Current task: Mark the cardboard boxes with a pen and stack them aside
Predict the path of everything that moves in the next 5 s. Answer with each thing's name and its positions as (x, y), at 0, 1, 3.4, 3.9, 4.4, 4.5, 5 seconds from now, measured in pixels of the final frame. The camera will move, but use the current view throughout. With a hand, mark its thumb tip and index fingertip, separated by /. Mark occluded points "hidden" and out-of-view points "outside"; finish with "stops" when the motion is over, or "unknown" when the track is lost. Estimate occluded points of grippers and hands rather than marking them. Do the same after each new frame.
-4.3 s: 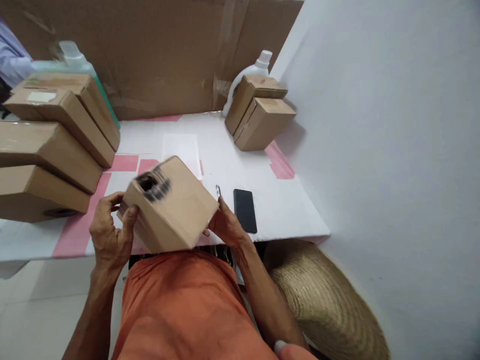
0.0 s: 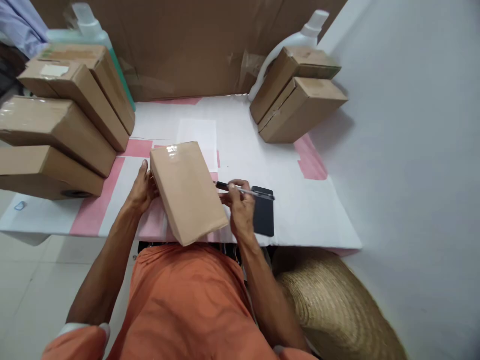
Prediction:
cardboard box with black-marked torn corner: (187, 192) (188, 227) (205, 222) (211, 300) (215, 300) (217, 300) (212, 289)
clear pen with black grip: (245, 191) (239, 206) hidden hidden (314, 262) (350, 271) hidden
left hand: (152, 158)/(165, 169) (151, 202)/(145, 197) (154, 207)/(152, 206) (187, 243)/(200, 214) (198, 251)/(204, 216) (198, 252)/(203, 216) (208, 267)/(206, 222)
right hand: (232, 183)/(230, 185) (225, 197)/(217, 191) unknown

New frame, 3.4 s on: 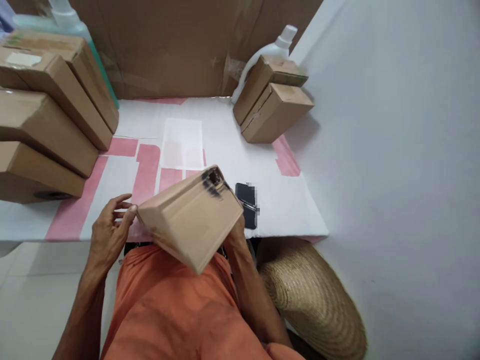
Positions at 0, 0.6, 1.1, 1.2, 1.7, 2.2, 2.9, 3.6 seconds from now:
cardboard box with black-marked torn corner: (192, 218) (197, 286) (202, 286) (203, 286) (199, 277) (198, 275) (193, 267) (194, 273)
clear pen with black grip: hidden hidden (297, 238) (316, 236) (270, 273) (267, 274) (217, 185) (212, 193)
left hand: (140, 205)/(139, 205) (174, 236)/(187, 208) (185, 243)/(191, 210) (185, 244)/(190, 210) (195, 257)/(192, 216) (192, 259)/(190, 213) (187, 248)/(180, 212) (188, 242)/(180, 208)

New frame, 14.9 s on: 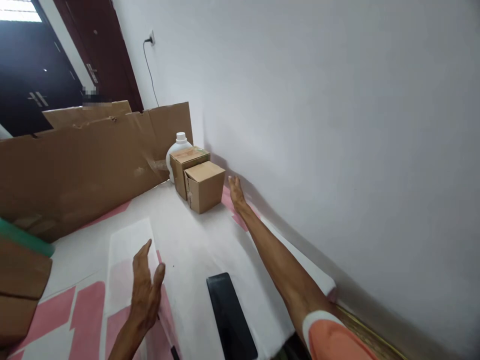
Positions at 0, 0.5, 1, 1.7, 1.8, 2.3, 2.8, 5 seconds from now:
small taped cardboard box with a corner hole: (205, 186) (196, 196) (82, 296) (85, 330) (87, 327) (120, 314) (119, 340) outside
left hand: (159, 261)/(150, 242) (183, 197)/(183, 193) outside/(46, 343) outside/(27, 352) outside/(28, 343) outside outside outside
right hand: (222, 178)/(226, 175) (220, 188)/(208, 192) (115, 312)/(117, 288) (190, 322)/(186, 315) (186, 318)/(188, 303) (137, 345)/(140, 328) (165, 329)/(151, 320) (195, 326)/(202, 314)

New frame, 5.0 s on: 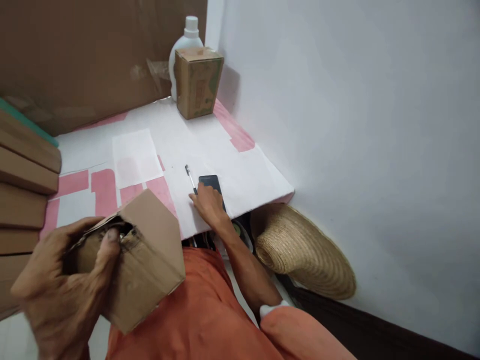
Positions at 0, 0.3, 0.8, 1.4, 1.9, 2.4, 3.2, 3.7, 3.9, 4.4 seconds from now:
small taped cardboard box with a corner hole: (131, 260) (127, 259) (127, 254) (140, 256) (145, 256) (145, 254) (123, 252) (124, 253) (124, 254) (125, 257)
clear pen with black grip: (192, 181) (192, 182) (204, 179) (198, 220) (207, 228) (234, 206) (174, 200) stops
black smartphone: (212, 190) (212, 190) (212, 190) (212, 190) (212, 190) (212, 190) (212, 190) (210, 196) (211, 195) (207, 202)
left hand: (114, 231)/(102, 217) (110, 228)/(100, 216) (133, 243)/(97, 212) (152, 249)/(118, 214) (153, 248)/(122, 214) (153, 246)/(121, 211) (128, 242)/(91, 208) (129, 243)/(91, 210) (129, 241)/(93, 210) (122, 242)/(95, 213)
right hand: (190, 192)/(194, 190) (198, 193)/(197, 192) (176, 189)/(182, 189) (139, 231)/(141, 222) (146, 238)/(143, 241) (182, 207)/(181, 214) (180, 205)/(188, 198) (203, 202)/(218, 195) (203, 206)/(218, 194) (205, 206)/(209, 201)

